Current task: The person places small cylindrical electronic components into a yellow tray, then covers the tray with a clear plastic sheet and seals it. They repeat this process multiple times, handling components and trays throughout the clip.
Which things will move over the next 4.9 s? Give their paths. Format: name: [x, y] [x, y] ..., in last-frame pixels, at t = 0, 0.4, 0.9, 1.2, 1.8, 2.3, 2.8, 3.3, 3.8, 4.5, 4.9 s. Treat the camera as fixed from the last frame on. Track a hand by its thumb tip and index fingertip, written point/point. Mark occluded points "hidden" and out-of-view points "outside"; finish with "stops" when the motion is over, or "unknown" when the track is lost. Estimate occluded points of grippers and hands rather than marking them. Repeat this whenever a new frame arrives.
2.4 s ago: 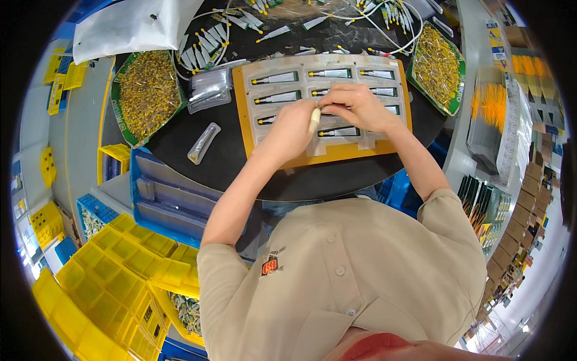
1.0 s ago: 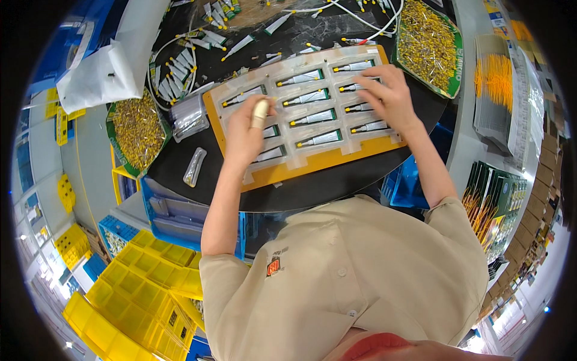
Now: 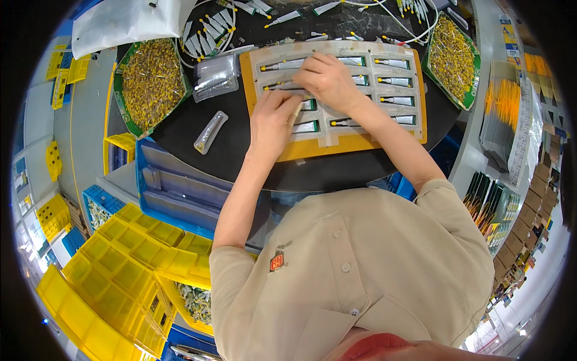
white printed backing card: hidden hidden hidden hidden hidden hidden hidden hidden [523, 114] [379, 89] [340, 114]
left hand: [295, 108]/[301, 98] [294, 130]/[304, 116] [330, 134]/[343, 119] [356, 124]/[368, 111] [350, 128]/[363, 115] [346, 100]/[358, 80] [305, 80]/[312, 57] [278, 85]/[275, 60] [228, 132]/[222, 111] [223, 89]/[215, 66] [317, 98]/[309, 67]
right hand: [300, 82]/[301, 79] [356, 100]/[354, 94] [358, 84]/[357, 71] [364, 85]/[358, 70] [404, 105]/[405, 100] [448, 74]/[450, 71] [468, 74]/[469, 73] [408, 115]/[408, 112] [509, 117]/[512, 116] [443, 155]/[438, 144] [392, 164]/[391, 155]

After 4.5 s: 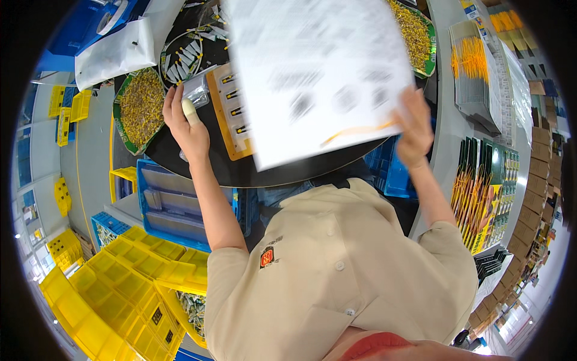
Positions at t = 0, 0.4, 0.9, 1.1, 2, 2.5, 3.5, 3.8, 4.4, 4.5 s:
round black turntable: [279, 50] [279, 50] [276, 52] [278, 51] [267, 47] [272, 47] stops
yellow slotted tray: [302, 101] [302, 101] [277, 100] [218, 104] hidden hidden hidden hidden hidden hidden
yellow slotted tray: hidden hidden hidden [386, 5] [309, 87] [293, 94] stops
white printed backing card: [320, 72] [299, 108] [278, 113] [209, 114] hidden hidden hidden hidden hidden hidden
white printed backing card: hidden hidden hidden [392, 2] [314, 102] [288, 111] [495, 201] [505, 176] stops
green box of yellow nozzles: [142, 108] [142, 108] [136, 97] hidden hidden hidden outside hidden hidden hidden
green box of yellow nozzles: [415, 38] [415, 38] [401, 59] [362, 96] [148, 111] [141, 107] stops
green box of yellow nozzles: hidden hidden hidden hidden [405, 31] [404, 46] stops
small stack of clear blisters: [194, 133] [194, 133] [171, 131] [137, 99] hidden hidden hidden hidden hidden hidden
small stack of clear blisters: hidden hidden hidden [416, 35] [233, 162] [211, 157] [152, 151] [305, 127] [229, 115] [234, 110]
small stack of clear blisters: hidden hidden [415, 18] [414, 60] [191, 157] [168, 149] [145, 146] hidden hidden hidden
long stack of clear blisters: [196, 90] [196, 90] [176, 90] hidden hidden hidden hidden hidden hidden hidden
long stack of clear blisters: hidden hidden [388, 1] [382, 29] [213, 110] [192, 105] stops
left hand: [191, 100]/[184, 83] [278, 99]/[266, 74] [262, 86]/[244, 62] [269, 112]/[262, 93] [166, 168]/[175, 162] [259, 177]/[259, 175] [157, 135]/[143, 137] [307, 117]/[307, 110] [234, 104]/[231, 111] [233, 103]/[232, 110]
right hand: [404, 117]/[392, 105] [363, 146]/[357, 136] [421, 105]/[409, 103] [371, 153]/[363, 166] [330, 88]/[322, 69] [265, 108]/[244, 114] [496, 247]/[497, 254] [412, 126]/[399, 118] [244, 101]/[240, 92] [241, 77]/[236, 71]

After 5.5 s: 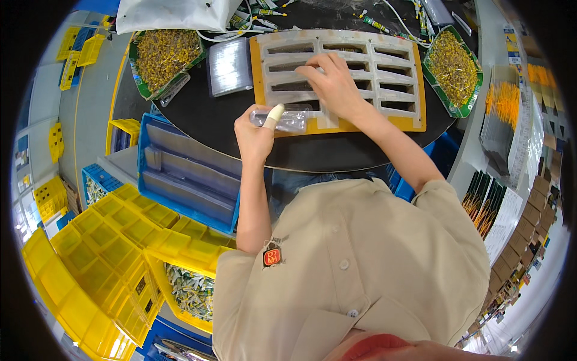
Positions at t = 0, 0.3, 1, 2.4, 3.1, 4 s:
small stack of clear blisters: [279, 119] [300, 146] [343, 105] [391, 82] [389, 129] hidden
left hand: [278, 110]/[274, 113] [302, 131]/[295, 131] [339, 97]/[331, 101] [384, 74]/[374, 85] [388, 118]/[379, 124] [285, 8]/outside
right hand: [306, 87]/[301, 80] [305, 103]/[306, 96] [349, 72]/[348, 62] [393, 76]/[388, 66] [396, 115]/[397, 108] [408, 48]/[404, 39]

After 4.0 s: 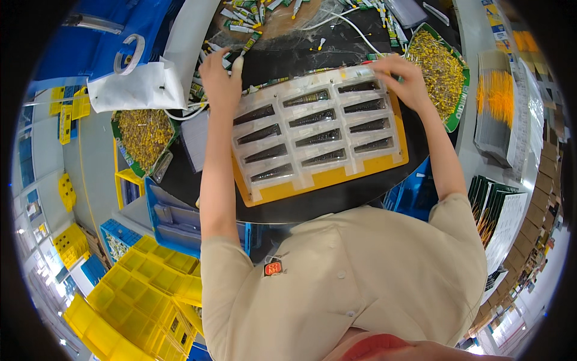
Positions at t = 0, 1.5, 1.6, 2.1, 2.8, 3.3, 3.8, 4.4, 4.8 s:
glue tube with yellow cap: hidden [262, 75] [264, 90] [254, 115] stops
glue tube with yellow cap: hidden [257, 121] [252, 143] [266, 154] stops
glue tube with yellow cap: hidden hidden hidden hidden [244, 133] [272, 172] stops
glue tube with yellow cap: hidden hidden hidden [240, 90] [314, 118] stops
glue tube with yellow cap: hidden hidden hidden hidden hidden [296, 56] [318, 139] stops
glue tube with yellow cap: hidden hidden hidden hidden hidden hidden [225, 70] [328, 158] [322, 160]
glue tube with yellow cap: hidden hidden hidden hidden hidden hidden hidden [368, 86] [363, 107]
left hand: [239, 62]/[227, 52] [244, 124]/[250, 110] [251, 142]/[260, 128] [222, 101]/[227, 92] [251, 133]/[242, 123] [277, 147]/[269, 124] [222, 77]/[229, 66] [326, 170]/[336, 164] [310, 111]/[325, 102]
right hand: [376, 73]/[371, 65] [258, 79]/[256, 68] [265, 99]/[263, 87] [251, 88]/[247, 84] [290, 86]/[285, 83] [292, 51]/[286, 39] [313, 88]/[299, 88] [364, 91]/[360, 83] [390, 41]/[391, 33]

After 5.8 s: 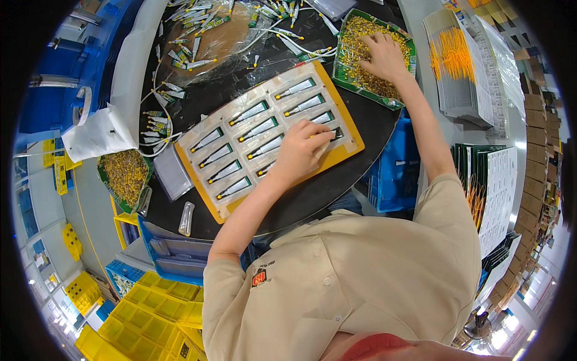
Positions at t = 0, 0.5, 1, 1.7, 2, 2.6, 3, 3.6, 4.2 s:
left hand: [327, 143]/[335, 132] [323, 146]/[325, 124] [388, 47]/[392, 38] [383, 62]/[379, 36] [368, 56]/[364, 49] [275, 114]/[282, 114] [229, 166]/[234, 165] [204, 145]/[204, 133] [195, 149]/[197, 137]
right hand: [363, 59]/[362, 39] [366, 64]/[363, 51] [390, 54]/[389, 45] [397, 50]/[394, 46] [370, 44]/[365, 38] [388, 58]/[388, 53] [289, 103]/[280, 92] [259, 110]/[258, 104] [301, 92]/[300, 85]

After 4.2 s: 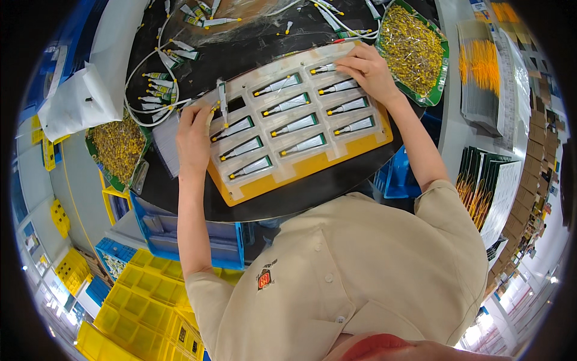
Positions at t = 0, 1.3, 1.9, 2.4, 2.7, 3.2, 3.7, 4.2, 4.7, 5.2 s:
left hand: [205, 119]/[209, 105] [242, 125]/[250, 126] [255, 188]/[261, 186] [231, 158]/[235, 141] [238, 172]/[238, 163] [256, 171]/[255, 163] [346, 130]/[353, 122] [300, 151]/[303, 146] [286, 147]/[291, 138] [151, 190]/[148, 185]
right hand: [337, 69]/[336, 61] [304, 116]/[291, 105] [279, 170]/[280, 163] [242, 112]/[241, 105] [237, 102]/[234, 96] [313, 136]/[307, 128] [378, 94]/[376, 86] [353, 127]/[353, 123] [343, 120]/[347, 116] [493, 83]/[496, 84]

